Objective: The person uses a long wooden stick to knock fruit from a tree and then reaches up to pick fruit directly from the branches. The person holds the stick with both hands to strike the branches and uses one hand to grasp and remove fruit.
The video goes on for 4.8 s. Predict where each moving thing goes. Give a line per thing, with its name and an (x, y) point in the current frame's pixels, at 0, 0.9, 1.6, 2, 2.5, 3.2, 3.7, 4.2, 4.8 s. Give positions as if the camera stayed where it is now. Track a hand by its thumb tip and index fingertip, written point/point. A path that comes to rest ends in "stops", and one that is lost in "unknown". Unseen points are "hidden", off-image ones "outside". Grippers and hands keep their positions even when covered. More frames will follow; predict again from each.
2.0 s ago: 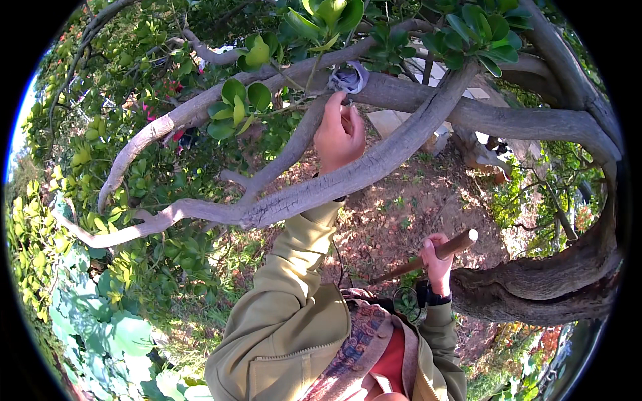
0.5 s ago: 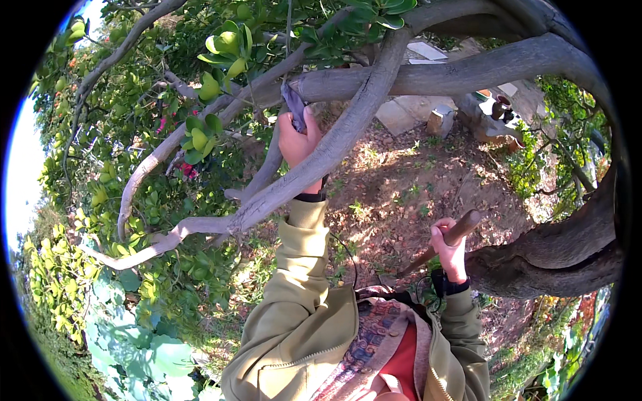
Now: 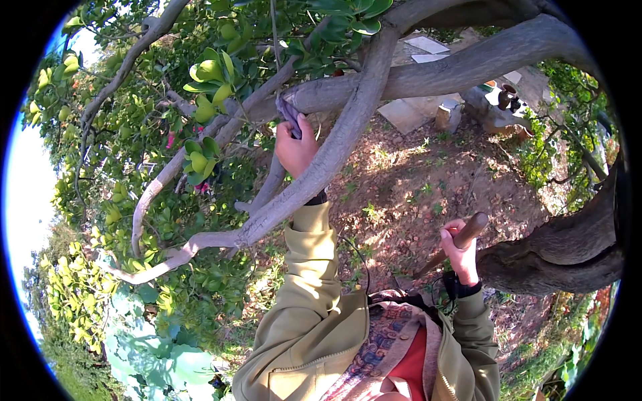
left hand: (300, 116)/(297, 129) (301, 118)/(299, 127) (303, 111)/(305, 129) (304, 109)/(303, 126) (306, 113)/(302, 126) (297, 123)/(302, 135) (305, 124)/(309, 135) (309, 119)/(314, 128) (313, 120)/(315, 129)
right hand: (442, 233)/(444, 229) (442, 226)/(445, 223) (442, 220)/(443, 218) (445, 222)/(447, 219) (446, 224)/(447, 222) (449, 231)/(451, 230) (448, 221)/(451, 220) (448, 215)/(449, 213) (443, 220)/(446, 217)

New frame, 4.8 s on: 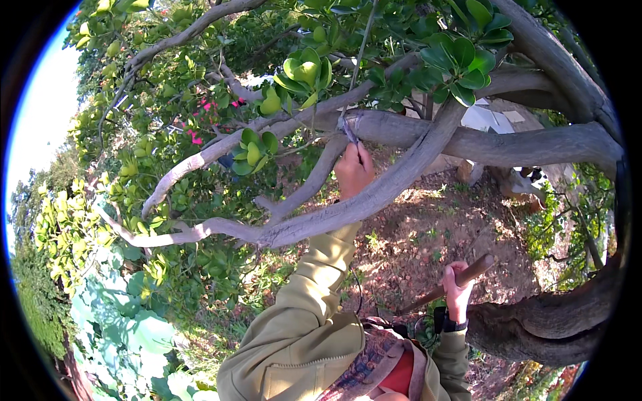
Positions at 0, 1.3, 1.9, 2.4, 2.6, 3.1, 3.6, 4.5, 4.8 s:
long wooden stick: (447, 287) (436, 291) (439, 293) (440, 295) (439, 294) (440, 296) (436, 292) (421, 283) (432, 310)
purple cloth strip: (349, 133) (354, 146) (357, 140) stops
left hand: (363, 145)/(361, 153) (375, 187)/(362, 167) (401, 230)/(400, 227) (370, 250)/(373, 243) (313, 251)/(306, 240) (323, 233)/(294, 212) (318, 232)/(295, 212) (418, 302)/(427, 264) (451, 308)/(452, 311)
right hand: (448, 269)/(451, 267) (439, 272)/(441, 270) (439, 274)/(442, 272) (438, 278)/(441, 274) (436, 277)/(439, 273) (439, 276)/(442, 273) (438, 272)/(440, 271) (411, 288)/(414, 274) (406, 297)/(412, 288)

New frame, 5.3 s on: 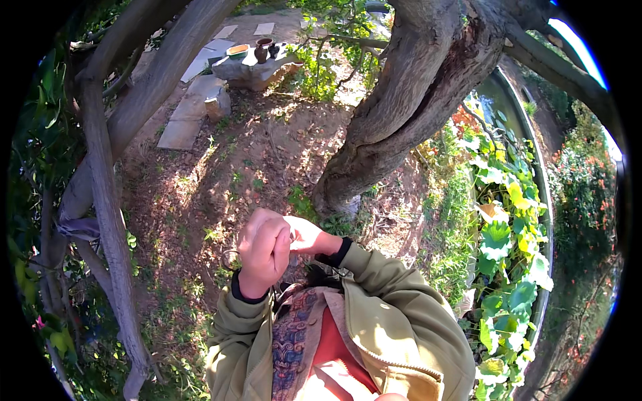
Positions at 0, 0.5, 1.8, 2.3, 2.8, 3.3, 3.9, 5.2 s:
long wooden stick: (282, 239) (259, 245) (270, 244) (271, 245) (263, 249) (258, 249) (260, 247) (250, 264)
left hand: (284, 227)/(285, 223) (243, 230)/(245, 236) (241, 228)/(247, 235) (240, 231)/(247, 234) (234, 236)/(240, 241) (225, 237)/(232, 238) (224, 238)/(232, 240) (208, 272)/(218, 265)
right hand: (279, 249)/(271, 232) (387, 133)/(396, 122) (416, 94)/(425, 82) (433, 79)/(434, 75) (444, 64)/(424, 65) (451, 40)/(449, 38) (445, 45)/(441, 51) (258, 250)/(255, 257)

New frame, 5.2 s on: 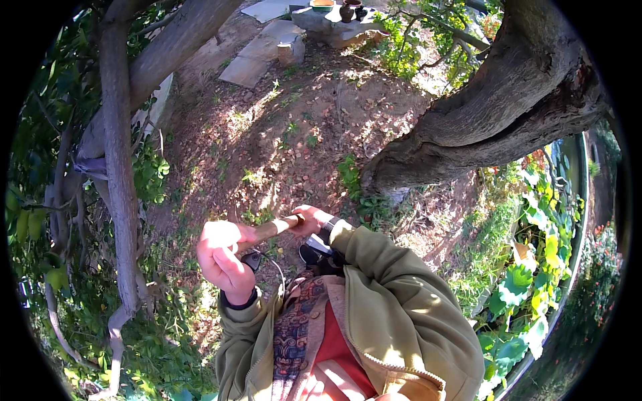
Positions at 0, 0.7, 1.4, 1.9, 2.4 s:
long wooden stick: (273, 229) (281, 210) (281, 214) (275, 221) (289, 234)
left hand: (216, 245)/(231, 237) (194, 312)/(218, 316) (241, 234)/(252, 255) (231, 241)/(244, 252) (246, 262)/(256, 264)
right hand: (289, 211)/(283, 217) (290, 176)/(291, 178) (283, 192)/(285, 194) (281, 198)/(277, 201) (295, 205)/(295, 214)

